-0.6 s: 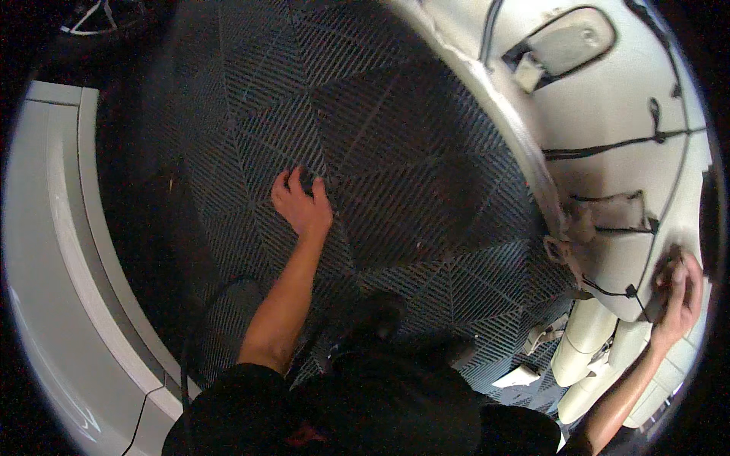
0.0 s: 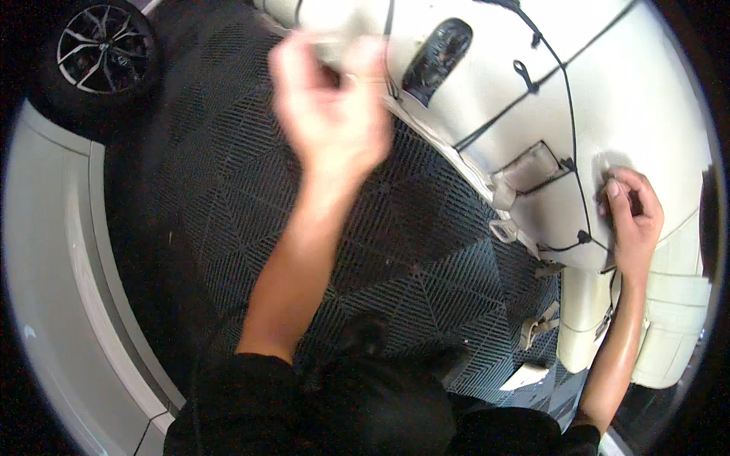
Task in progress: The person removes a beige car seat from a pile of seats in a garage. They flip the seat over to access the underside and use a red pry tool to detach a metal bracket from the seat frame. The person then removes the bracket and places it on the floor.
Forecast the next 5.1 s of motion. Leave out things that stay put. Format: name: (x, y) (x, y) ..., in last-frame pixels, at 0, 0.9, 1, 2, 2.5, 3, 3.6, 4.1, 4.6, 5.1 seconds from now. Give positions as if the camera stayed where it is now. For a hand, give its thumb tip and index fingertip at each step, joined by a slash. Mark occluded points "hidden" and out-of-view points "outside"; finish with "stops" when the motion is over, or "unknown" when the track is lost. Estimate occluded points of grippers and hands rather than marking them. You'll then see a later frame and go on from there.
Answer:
beige oval plastic cover: (332, 55) (357, 98) (362, 97) (389, 80) (424, 84) (366, 80) (385, 56) (391, 59) (393, 31) (368, 64)
left hand: (377, 48)/(353, 29) (326, 84)/(366, 67) (328, 81)/(373, 66) (431, 77)/(408, 73) (441, 78)/(413, 60) (431, 86)/(401, 68) (439, 56)/(397, 32) (436, 62)/(397, 42) (446, 50)/(406, 24) (357, 27)/(400, 40)

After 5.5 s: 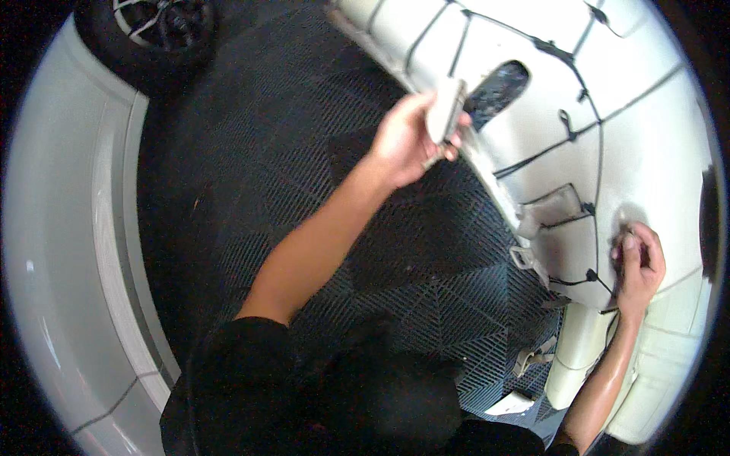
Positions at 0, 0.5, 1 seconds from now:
beige oval plastic cover: (446, 112) (277, 194) (253, 213)
left hand: (429, 96)/(461, 104) (280, 203)/(267, 188) (259, 219)/(243, 206)
right hand: (629, 239)/(630, 225) (635, 236)/(638, 219) (638, 208)/(645, 189)

